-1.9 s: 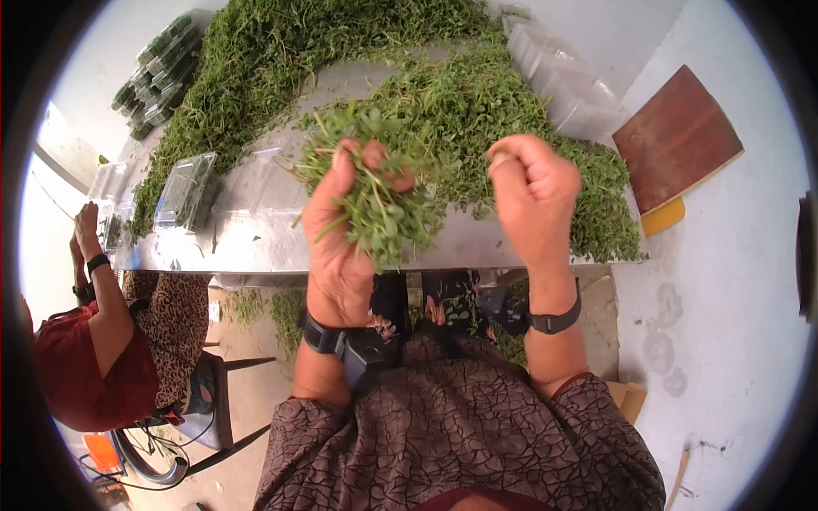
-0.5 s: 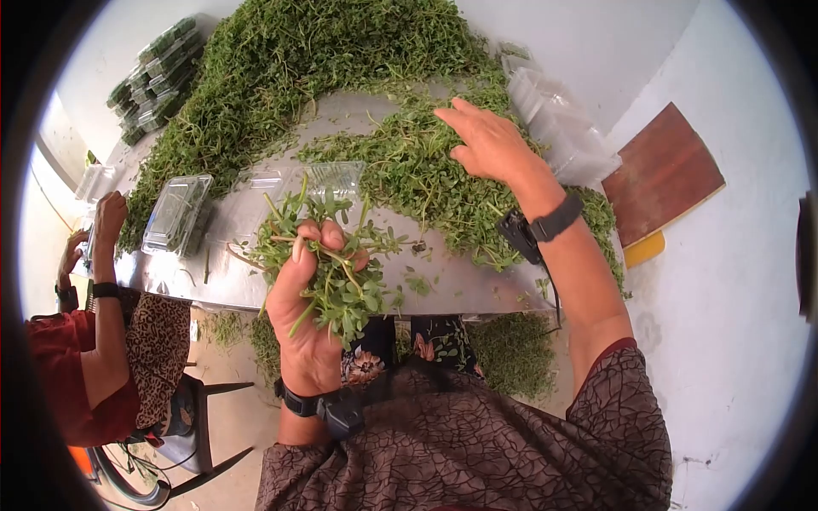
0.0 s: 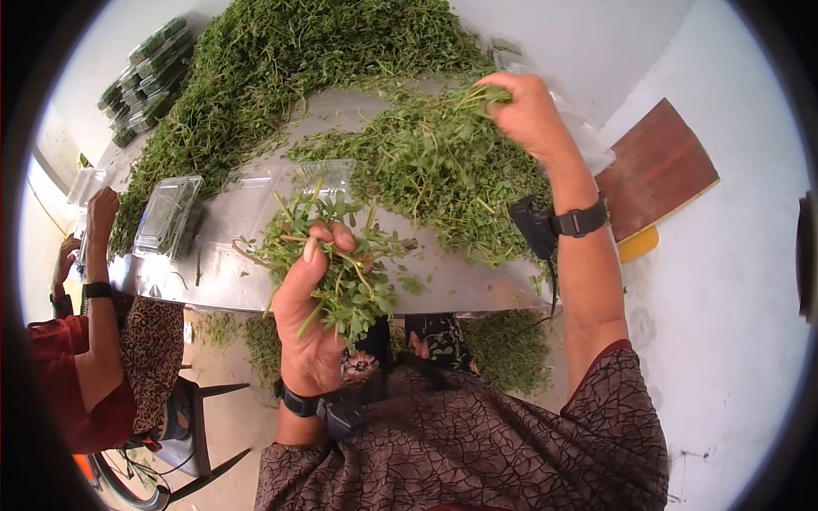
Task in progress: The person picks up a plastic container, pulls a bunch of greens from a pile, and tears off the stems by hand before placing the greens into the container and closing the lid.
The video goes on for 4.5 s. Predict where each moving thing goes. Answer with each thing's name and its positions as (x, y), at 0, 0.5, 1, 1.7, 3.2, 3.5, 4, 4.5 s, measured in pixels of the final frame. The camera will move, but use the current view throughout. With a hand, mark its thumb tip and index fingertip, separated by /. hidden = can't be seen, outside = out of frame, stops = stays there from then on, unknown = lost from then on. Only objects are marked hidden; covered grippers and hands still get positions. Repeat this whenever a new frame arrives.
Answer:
bunch of leafy greens: (335, 262) (347, 264) (371, 252) (420, 221) (407, 259) (403, 265) (408, 272) (397, 273)
left hand: (305, 252)/(317, 238) (334, 252)/(342, 242) (373, 229)/(386, 216) (413, 197)/(431, 188) (416, 264)/(442, 253) (407, 255)/(439, 270) (420, 283)/(444, 269) (395, 288)/(425, 268)
right hand: (481, 110)/(467, 93) (484, 172)/(477, 116) (480, 164)/(475, 147) (451, 199)/(455, 181) (467, 217)/(455, 201) (471, 224)/(465, 219) (480, 209)/(470, 217) (493, 209)/(477, 193)

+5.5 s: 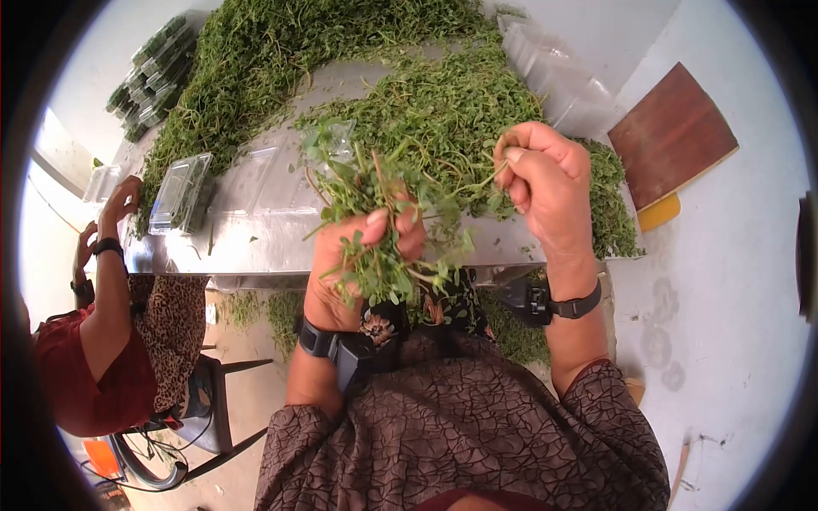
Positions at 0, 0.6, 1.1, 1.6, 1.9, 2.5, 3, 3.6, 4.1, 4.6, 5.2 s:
bunch of leafy greens: (381, 220) (388, 206) (408, 215) (395, 212) (398, 214) (331, 191) (212, 159) (171, 187) (232, 145) (325, 138) (331, 166)
clear plastic clamshell container: (275, 179) (275, 179) (275, 179) (275, 179) (275, 179) (275, 179) (275, 179) (275, 179) (301, 194) (310, 206) (302, 202)
left hand: (358, 212)/(399, 202) (398, 198)/(430, 192) (438, 225)/(436, 191) (424, 221)/(435, 216) (429, 214)/(434, 193) (362, 187)/(361, 163) (210, 133)/(229, 120) (141, 166)/(159, 120) (248, 122)/(255, 119) (340, 165)/(306, 142) (320, 205)/(307, 139)
right hand: (511, 150)/(497, 156) (478, 204)/(485, 205) (461, 214)/(472, 209) (497, 171)/(484, 170) (455, 188)/(441, 185) (375, 160)/(369, 140) (387, 165)/(379, 158) (341, 195)/(329, 166) (345, 211)/(344, 206) (348, 209)/(348, 199) (361, 200)/(356, 194)

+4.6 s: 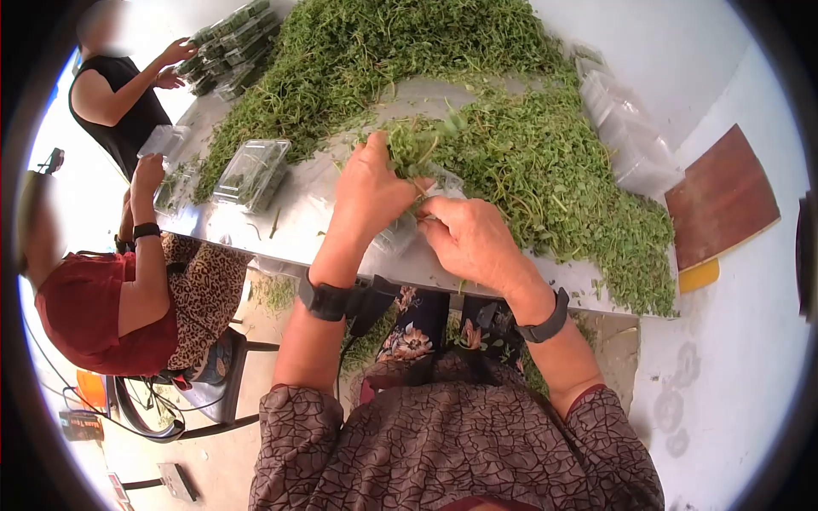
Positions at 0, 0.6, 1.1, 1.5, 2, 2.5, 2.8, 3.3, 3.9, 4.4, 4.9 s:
bunch of leafy greens: (412, 153) (417, 182) (414, 188) (406, 199) (407, 196) (411, 199) (414, 200) (418, 207) stops
clear plastic clamshell container: (396, 217) (392, 212) (344, 204) stops
left hand: (422, 182)/(392, 153) (400, 217)/(397, 152) (399, 227)/(402, 205) (374, 210)/(381, 201) (391, 218)/(407, 196) (392, 215)/(404, 192) (403, 229)/(418, 201) (404, 229)/(423, 204) (406, 230)/(420, 215) stops
right hand: (425, 226)/(425, 216) (438, 220)/(434, 213) (446, 217)/(437, 209) (457, 210)/(447, 200) (425, 224)/(431, 213) (446, 170)/(440, 152) (443, 174)/(434, 165) (450, 178)/(444, 179) (436, 190)/(436, 185) (469, 182)/(468, 176) (455, 184)/(451, 178)

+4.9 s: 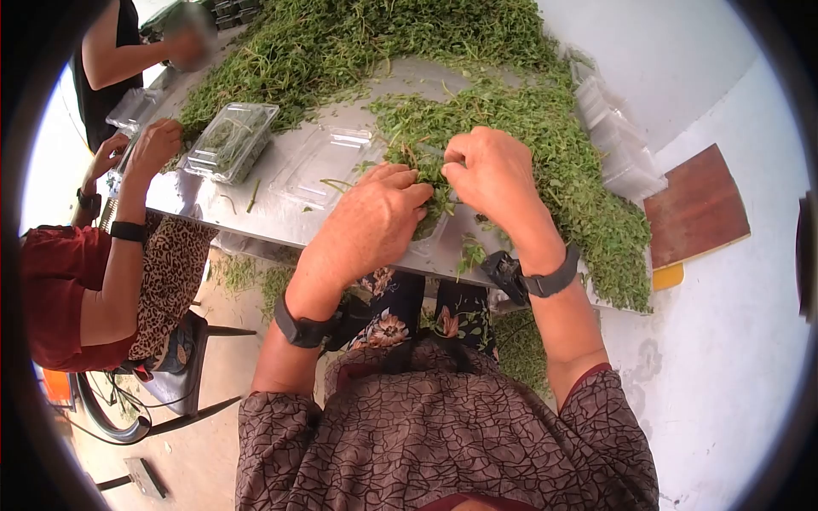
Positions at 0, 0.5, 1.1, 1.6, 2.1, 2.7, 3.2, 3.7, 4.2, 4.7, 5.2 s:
bunch of leafy greens: (429, 189) (425, 193) (412, 188) (412, 188) (419, 189) (418, 188) (421, 184) (425, 192) (419, 192) (417, 194) (423, 197)
left hand: (415, 213)/(428, 191) (389, 202)/(410, 170) (333, 221)/(347, 179) (369, 211)/(374, 165) (397, 213)/(394, 205) (379, 200)/(388, 165) (392, 197)/(390, 188) (407, 205)/(407, 165) (406, 207)/(408, 180) stops
right hand: (460, 168)/(455, 160) (449, 165)/(454, 154) (477, 169)/(484, 155) (460, 213)/(461, 202) (460, 212)/(458, 210) (444, 227)/(438, 218) (441, 224)/(441, 218) (453, 181)/(445, 163) (418, 151)/(396, 135) (430, 168)/(408, 152) (426, 178)/(427, 180)

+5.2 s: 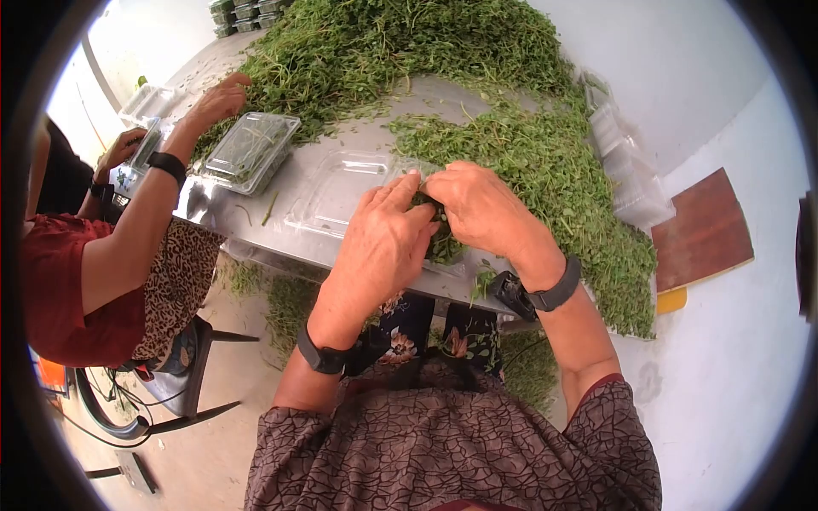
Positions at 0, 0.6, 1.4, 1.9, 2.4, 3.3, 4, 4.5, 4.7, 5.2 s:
bunch of leafy greens: (442, 224) (446, 223) (443, 221) (453, 219) (438, 217) (438, 217) (455, 223) (450, 224) (457, 225) (470, 216)
clear plastic clamshell container: (381, 201) (381, 201) (381, 201) (381, 201) (381, 201) (383, 207) (397, 235) (417, 248) (426, 248) (444, 233)
left hand: (425, 227)/(426, 211) (425, 230)/(428, 209) (426, 229)/(429, 212) (430, 225)/(435, 200) (298, 235)/(291, 205) (279, 258)/(282, 212) (316, 305)/(320, 281) (408, 338)/(431, 330) (418, 331)/(443, 312) (391, 271)/(406, 235)
right hand: (445, 204)/(446, 206) (475, 194)/(457, 176) (457, 197)/(437, 180) (470, 196)/(445, 167) (503, 253)/(502, 221) (478, 268)/(467, 241) (498, 266)/(495, 222) (506, 271)/(488, 226) (499, 301)/(478, 251) (483, 294)/(484, 271)

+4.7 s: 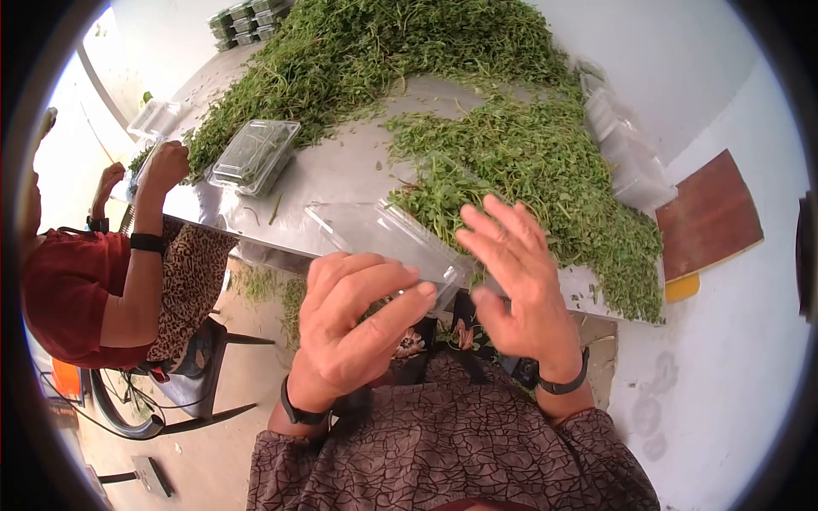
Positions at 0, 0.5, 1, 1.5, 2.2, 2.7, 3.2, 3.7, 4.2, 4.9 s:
bunch of leafy greens: (441, 207) (455, 199) (460, 206) (468, 210) (470, 208) (473, 220) (475, 249) (476, 261) (477, 255) (462, 273)
clear plastic clamshell container: (415, 233) (433, 218) (467, 194) (476, 203) (471, 200) (477, 217) (484, 250) (484, 259) (487, 255) (462, 277)
left hand: (409, 310)/(428, 288) (379, 252)/(387, 215) (377, 185)/(396, 188) (396, 194)/(410, 210) (389, 175)/(410, 198) (417, 180)/(420, 167) (422, 228)/(426, 188) (420, 227)/(409, 204) (424, 275)/(417, 216) (401, 240)/(400, 228)
right hand: (492, 283)/(466, 233) (472, 274)/(471, 250) (517, 211)/(500, 221) (529, 205)/(510, 221) (529, 200)/(513, 216) (533, 211)/(524, 215) (545, 237)/(526, 222) (540, 238)/(518, 225) (540, 234)/(519, 219) (524, 263)/(524, 236)

